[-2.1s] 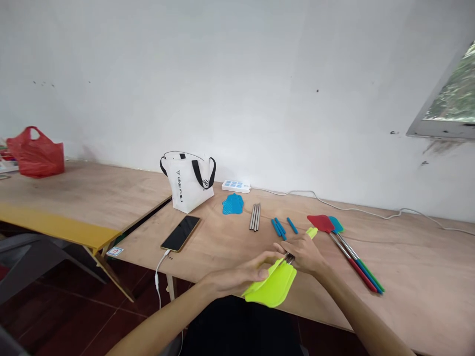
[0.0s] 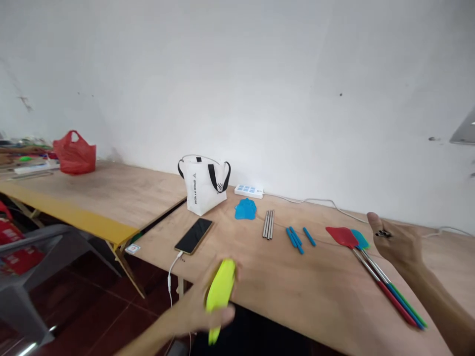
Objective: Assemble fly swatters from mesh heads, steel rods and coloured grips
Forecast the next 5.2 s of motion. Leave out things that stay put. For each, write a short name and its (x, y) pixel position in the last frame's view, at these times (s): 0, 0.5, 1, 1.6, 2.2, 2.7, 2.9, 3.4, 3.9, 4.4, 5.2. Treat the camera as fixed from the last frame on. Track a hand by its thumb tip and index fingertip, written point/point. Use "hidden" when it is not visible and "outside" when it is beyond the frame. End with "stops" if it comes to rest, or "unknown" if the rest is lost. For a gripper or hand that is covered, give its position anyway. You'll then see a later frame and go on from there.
stack of neon yellow mesh heads: (259, 244) (251, 221) (250, 225) (244, 215) (245, 217) (247, 222) (247, 222) (242, 218) (244, 217) (243, 215) (238, 219)
bunch of neon yellow grips: hidden hidden hidden hidden hidden hidden hidden (357, 242) (357, 243) (357, 245) (346, 246)
bunch of steel rods: (383, 234) (367, 240) (365, 249) (356, 253) (347, 254) (345, 257) (342, 256) (341, 257) (339, 259) (340, 260) (328, 259)
right hand: (368, 212)/(385, 238) (349, 226)/(369, 250) (346, 235)/(366, 259) (341, 237)/(357, 262) (332, 238)/(349, 262) (329, 239)/(347, 263) (328, 239)/(345, 263) (326, 239)/(343, 263) (325, 240)/(341, 263) (326, 242)/(339, 264) (316, 244)/(327, 263)

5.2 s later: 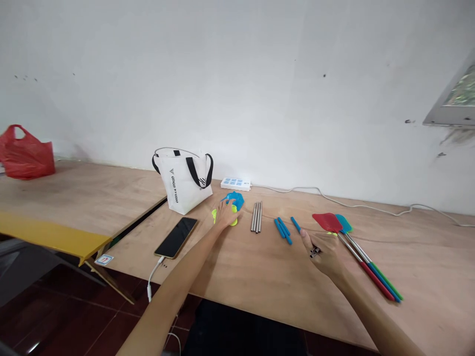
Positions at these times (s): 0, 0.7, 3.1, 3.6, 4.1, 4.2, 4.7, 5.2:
bunch of neon yellow grips: (332, 235) (330, 235) hidden (327, 240) (329, 238) (329, 238) (282, 263) (274, 269)
bunch of steel rods: (315, 250) (312, 252) (315, 255) (309, 254) (311, 254) (310, 254) (300, 227) (286, 232)
left hand: (239, 212)/(235, 201) (240, 210)/(228, 200) (236, 211)/(223, 201) unknown
right hand: (303, 235)/(314, 254) (300, 235)/(311, 255) (303, 239)/(314, 258) (297, 239)/(307, 257) (298, 238)/(308, 257) (297, 237)/(308, 257) (290, 205)/(299, 230) (284, 220)/(277, 228)

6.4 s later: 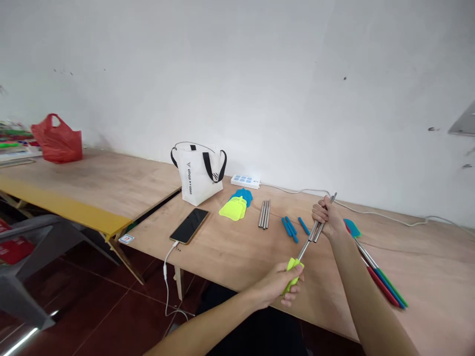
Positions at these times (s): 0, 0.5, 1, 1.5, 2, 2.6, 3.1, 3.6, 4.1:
bunch of neon yellow grips: (293, 273) (283, 258) (283, 264) (275, 282) (282, 219) (284, 221) stops
bunch of steel rods: (317, 227) (302, 226) (307, 229) (340, 216) (322, 226) (314, 233) (307, 218) (304, 224) (299, 229)
left hand: (305, 265)/(300, 281) (293, 254)/(289, 266) (294, 261)/(289, 269) (286, 270)/(285, 285) (289, 231)/(284, 211) (289, 225)/(290, 210) (304, 193)/(312, 193) (312, 209)/(322, 221) (307, 231)/(305, 239)
right hand: (323, 192)/(326, 205) (312, 202)/(304, 215) (312, 209)/(300, 215) (340, 196)/(335, 212) (319, 209)/(318, 221) (311, 217)/(310, 228) (304, 214)/(297, 227) (295, 227)/(288, 241) (285, 251)/(283, 232)

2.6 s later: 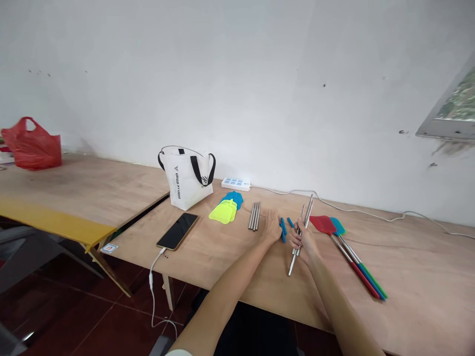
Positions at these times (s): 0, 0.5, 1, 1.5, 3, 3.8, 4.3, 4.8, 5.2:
bunch of steel rods: (301, 233) (294, 217) (289, 226) (284, 230) (282, 235) (283, 240) (263, 227) (256, 218) (258, 216)
left hand: (278, 226)/(279, 211) (289, 195)/(297, 195) (296, 210)/(307, 222) (292, 232)/(292, 240) (291, 237)/(291, 243) (288, 243)/(291, 252) (274, 227)/(275, 227) (253, 213)/(251, 201) (257, 214)/(255, 207)
right hand: (297, 217)/(297, 228) (289, 215)/(284, 228) (282, 228)/(276, 242) (273, 252)/(272, 234) (289, 220)/(287, 219) (284, 230)/(278, 224) (276, 238)/(273, 226) (273, 239)/(269, 232) (282, 236)/(278, 228)

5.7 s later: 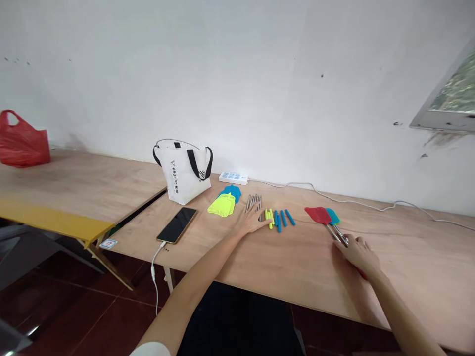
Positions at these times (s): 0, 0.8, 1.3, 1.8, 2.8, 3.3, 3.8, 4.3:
red, blue and green mesh heads: (321, 215) (321, 213) (317, 212) (300, 193) (249, 240) (253, 279) (262, 314) (279, 330)
bunch of steel rods: (337, 234) (330, 233) (331, 232) (318, 227) (285, 245) (279, 246) (287, 249) (289, 243)
red, blue and green grips: (356, 269) (348, 272) (349, 265) (339, 264) (324, 249) (294, 234) (297, 219) (296, 210)
left hand: (271, 219)/(266, 208) (267, 216)/(265, 215) (267, 215)/(264, 212) (260, 207)/(260, 202) (246, 245)/(256, 232) (237, 316)/(275, 241) outside/(288, 291) outside/(299, 315)
right hand: (338, 239)/(343, 238) (328, 233)/(330, 233) (327, 234)/(327, 232) (314, 223)/(316, 228) (281, 246)/(278, 246) (273, 251)/(262, 250) (294, 238)/(300, 216) (290, 226)/(282, 231)

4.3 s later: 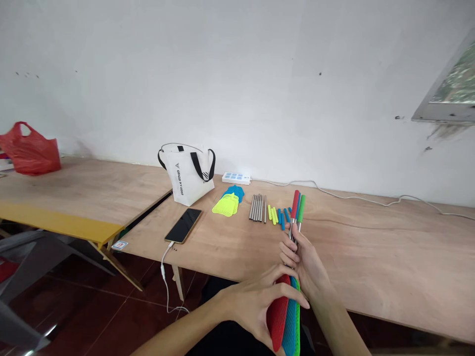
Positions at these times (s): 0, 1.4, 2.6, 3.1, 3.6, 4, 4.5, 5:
red, blue and green mesh heads: (284, 316) (235, 221) (226, 215) (225, 217) (218, 218) stops
bunch of steel rods: (292, 237) (327, 231) hidden (321, 235) (272, 237) (267, 246) stops
red, blue and green grips: (298, 206) (337, 202) hidden (326, 205) (276, 211) (273, 215) (277, 216) (275, 220)
left hand: outside/(305, 307) (235, 234)/(246, 216) (234, 214)/(220, 197) (235, 217)/(228, 200) (290, 214)/(291, 196) (283, 219)/(288, 228) (289, 222)/(289, 234) (285, 224)/(286, 235)
right hand: (293, 221)/(286, 227) (322, 207)/(317, 208) unknown

